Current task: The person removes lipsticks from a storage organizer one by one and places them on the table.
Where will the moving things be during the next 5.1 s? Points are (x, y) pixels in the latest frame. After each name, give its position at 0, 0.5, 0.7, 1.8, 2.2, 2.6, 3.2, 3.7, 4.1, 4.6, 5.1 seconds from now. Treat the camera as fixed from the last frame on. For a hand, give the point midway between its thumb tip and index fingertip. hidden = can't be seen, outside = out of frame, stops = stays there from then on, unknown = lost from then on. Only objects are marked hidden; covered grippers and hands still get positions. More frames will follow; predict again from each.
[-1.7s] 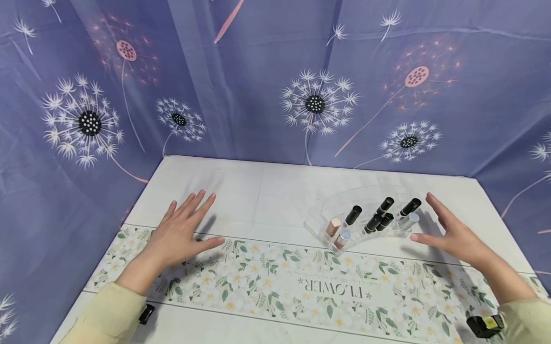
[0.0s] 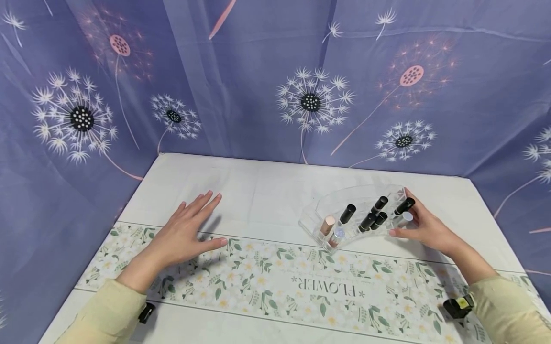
clear acrylic lipstick organizer: (355, 214) (355, 214) (354, 213) (335, 214) (327, 214) (320, 212) (309, 211) (308, 211) stops
rose-gold lipstick: (327, 226) (327, 226) (327, 226) (306, 225) (297, 223) (289, 220) (277, 215) (276, 215) (275, 214) (274, 213) (269, 207)
pink lipstick with clear and silver cap: (336, 237) (336, 237) (336, 237) (313, 236) (305, 236) (296, 234) (284, 228) (282, 228) (282, 228) (280, 227) (273, 222)
black lipstick: (348, 213) (348, 213) (348, 213) (327, 213) (319, 212) (311, 211) (300, 208) (298, 208) (298, 208) (297, 208) (292, 204)
right hand: (402, 208) (400, 208) (400, 208) (381, 210) (375, 211) (369, 212) (359, 213) (360, 212) (361, 211) (360, 212) (356, 215)

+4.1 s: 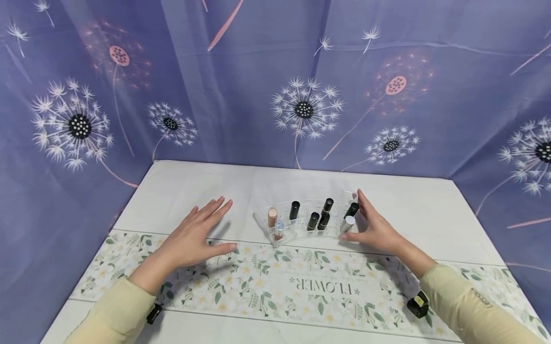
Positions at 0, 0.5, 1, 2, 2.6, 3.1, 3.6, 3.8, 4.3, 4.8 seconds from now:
rose-gold lipstick: (272, 217) (271, 216) (266, 210) (262, 207) stops
pink lipstick with clear and silver cap: (279, 230) (277, 229) (271, 225) (266, 221) (263, 217) stops
black lipstick: (294, 210) (293, 210) (288, 207) (284, 204) stops
right hand: (354, 212) (353, 213) (349, 216) (347, 218) stops

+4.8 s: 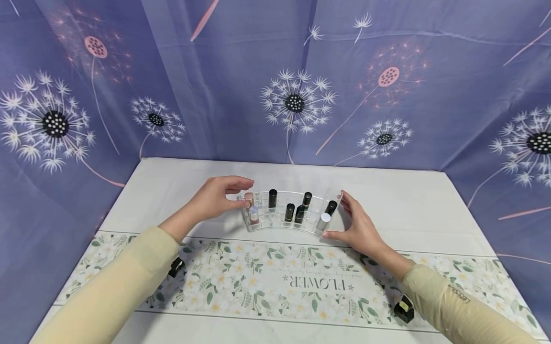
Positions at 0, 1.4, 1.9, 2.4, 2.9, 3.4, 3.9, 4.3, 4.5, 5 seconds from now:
rose-gold lipstick: (249, 201) (249, 199) (245, 193) (240, 196) (229, 208) (220, 220) (216, 232) (215, 240) (213, 242) (211, 244)
left hand: (254, 195) (254, 192) (250, 186) (243, 188) (232, 201) (223, 213) (219, 227) (218, 234) (217, 236) (214, 239)

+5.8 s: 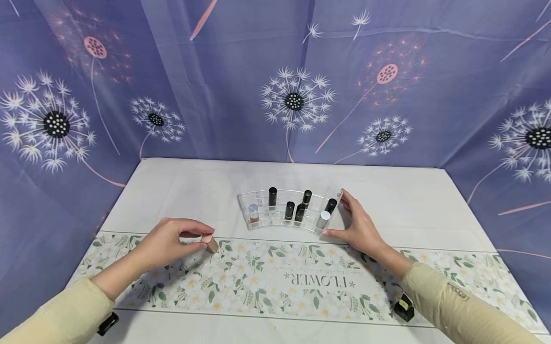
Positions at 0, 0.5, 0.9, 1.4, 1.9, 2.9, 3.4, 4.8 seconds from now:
left hand: (213, 240) (214, 238) (221, 226) (233, 213) (243, 205) (254, 208) stops

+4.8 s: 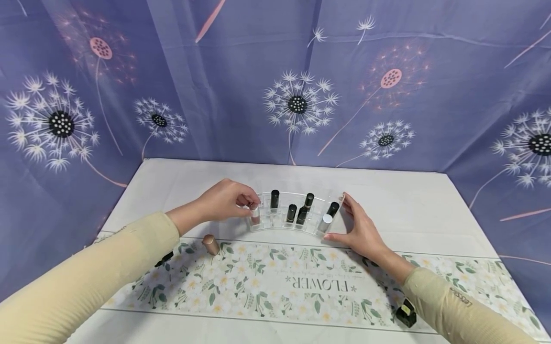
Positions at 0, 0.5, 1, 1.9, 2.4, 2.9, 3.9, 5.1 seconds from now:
pink lipstick with clear and silver cap: (256, 215) (254, 210) (248, 207) (242, 228) (242, 236) (237, 242) (234, 246) (234, 245)
left hand: (258, 211) (257, 206) (251, 203) (245, 225) (244, 235) (241, 239) (238, 242) (251, 224)

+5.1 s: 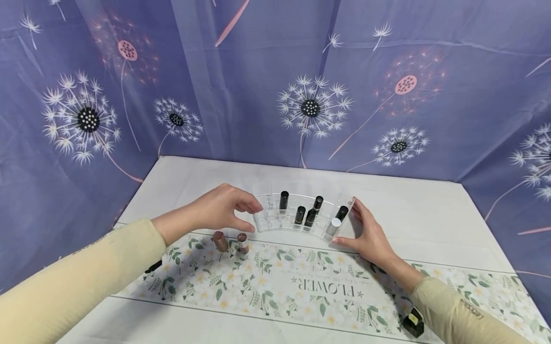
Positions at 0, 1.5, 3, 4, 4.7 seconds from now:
left hand: (261, 223) (283, 198) (290, 198) (289, 194) (286, 190)

